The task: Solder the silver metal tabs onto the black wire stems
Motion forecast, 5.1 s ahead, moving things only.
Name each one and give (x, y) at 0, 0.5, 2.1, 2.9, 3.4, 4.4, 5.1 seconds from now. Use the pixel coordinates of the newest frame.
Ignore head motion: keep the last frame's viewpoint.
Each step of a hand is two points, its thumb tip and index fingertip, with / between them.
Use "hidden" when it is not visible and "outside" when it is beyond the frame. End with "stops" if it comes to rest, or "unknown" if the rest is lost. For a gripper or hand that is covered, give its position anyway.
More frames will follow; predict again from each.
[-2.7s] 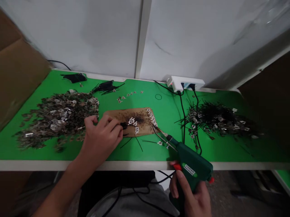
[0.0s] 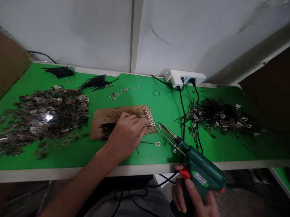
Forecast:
green soldering gun: (201, 169) (197, 169) hidden (229, 135) (229, 135) (229, 135) (225, 134)
scorched brown cardboard pad: (123, 122) (123, 122) (123, 122) (123, 122) (123, 122) (124, 122) (128, 110)
bunch of black wire stems: (108, 130) (108, 130) (108, 130) (108, 130) (108, 130) (116, 127) (122, 113)
left hand: (144, 124)/(146, 128) (142, 126)/(146, 130) (143, 124)/(145, 128) (143, 125)/(146, 128) (144, 123)/(148, 127) (127, 135)/(126, 115) (128, 121)/(125, 108)

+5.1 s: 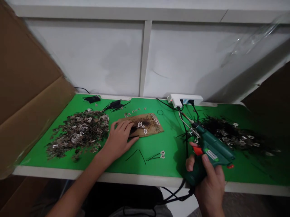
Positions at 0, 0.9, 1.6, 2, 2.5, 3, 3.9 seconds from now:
green soldering gun: (213, 148) (193, 144) (192, 143) stops
left hand: (137, 136)/(135, 125) (135, 123)/(135, 126) (152, 123)/(153, 125) stops
right hand: (202, 152)/(193, 145) (184, 148)/(178, 146) (184, 147)/(178, 147) stops

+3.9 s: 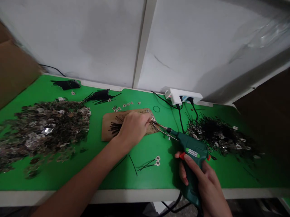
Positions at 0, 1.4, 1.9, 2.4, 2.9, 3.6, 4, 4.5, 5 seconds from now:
silver tab with black wire stem: (153, 120) (154, 120) (154, 120) (155, 135) (153, 139) stops
left hand: (148, 122)/(148, 123) (147, 120)/(148, 122) (145, 120)/(148, 122) (145, 132)/(150, 132) (121, 121)/(124, 123) (123, 123)/(124, 129) (140, 116)/(139, 120) (144, 119)/(150, 113) (145, 119)/(150, 113)

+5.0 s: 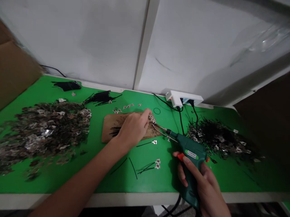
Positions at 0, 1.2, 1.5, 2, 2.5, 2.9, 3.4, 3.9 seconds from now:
green soldering gun: (192, 150) (195, 151) (197, 153) (198, 152) (191, 148) stops
silver tab with black wire stem: (152, 119) (152, 120) (153, 120) (153, 125) (154, 148) stops
left hand: (145, 121)/(150, 116) (146, 122)/(150, 120) (145, 122)/(150, 120) (146, 130)/(153, 127) (122, 124)/(124, 124) (119, 126)/(122, 131) (128, 130)/(124, 130) (132, 121)/(134, 123)

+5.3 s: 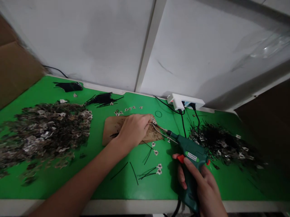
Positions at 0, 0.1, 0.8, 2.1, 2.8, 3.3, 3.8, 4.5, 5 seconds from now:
green soldering gun: (193, 152) (192, 152) (192, 153) (192, 153) (198, 156) (200, 157) (191, 151) (190, 147) (187, 144)
silver tab with black wire stem: (154, 122) (154, 122) (154, 122) (154, 122) (153, 122) (156, 132) (158, 146) stops
left hand: (147, 123)/(148, 125) (147, 123)/(149, 125) (147, 123)/(149, 125) (147, 124)/(149, 126) (146, 123)/(149, 126) (148, 130)/(152, 132) (133, 128)/(137, 128) (120, 131)/(122, 134) (126, 124)/(129, 127)
right hand: (184, 156)/(175, 156) (184, 156)/(175, 155) (182, 157)/(176, 158) (183, 157)/(176, 157) (186, 160)/(179, 157) (187, 161)/(180, 157) (181, 155)/(173, 153) (179, 150)/(173, 150) (177, 147)/(171, 148)

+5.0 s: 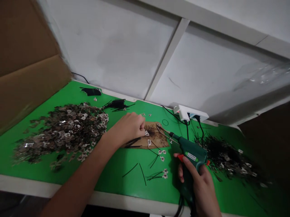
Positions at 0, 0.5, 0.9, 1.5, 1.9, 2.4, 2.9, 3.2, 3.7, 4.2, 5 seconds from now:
left hand: (139, 129)/(140, 131) (149, 124)/(149, 127) (152, 125)/(153, 128) (153, 125)/(153, 129) (152, 126)/(153, 129) (152, 125)/(153, 129) (153, 125)/(152, 129) (153, 125)/(153, 129) (154, 125)/(153, 129) (153, 125)/(153, 129) (144, 128)/(143, 131)
right hand: (183, 154)/(177, 155) (184, 155)/(177, 156) (183, 154)/(176, 156) (182, 154)/(176, 155) (184, 154)/(176, 154) (183, 153)/(177, 157) (183, 154)/(177, 156) (183, 154)/(177, 155) (182, 155)/(176, 156) (185, 158)/(180, 159) (185, 159)/(179, 161)

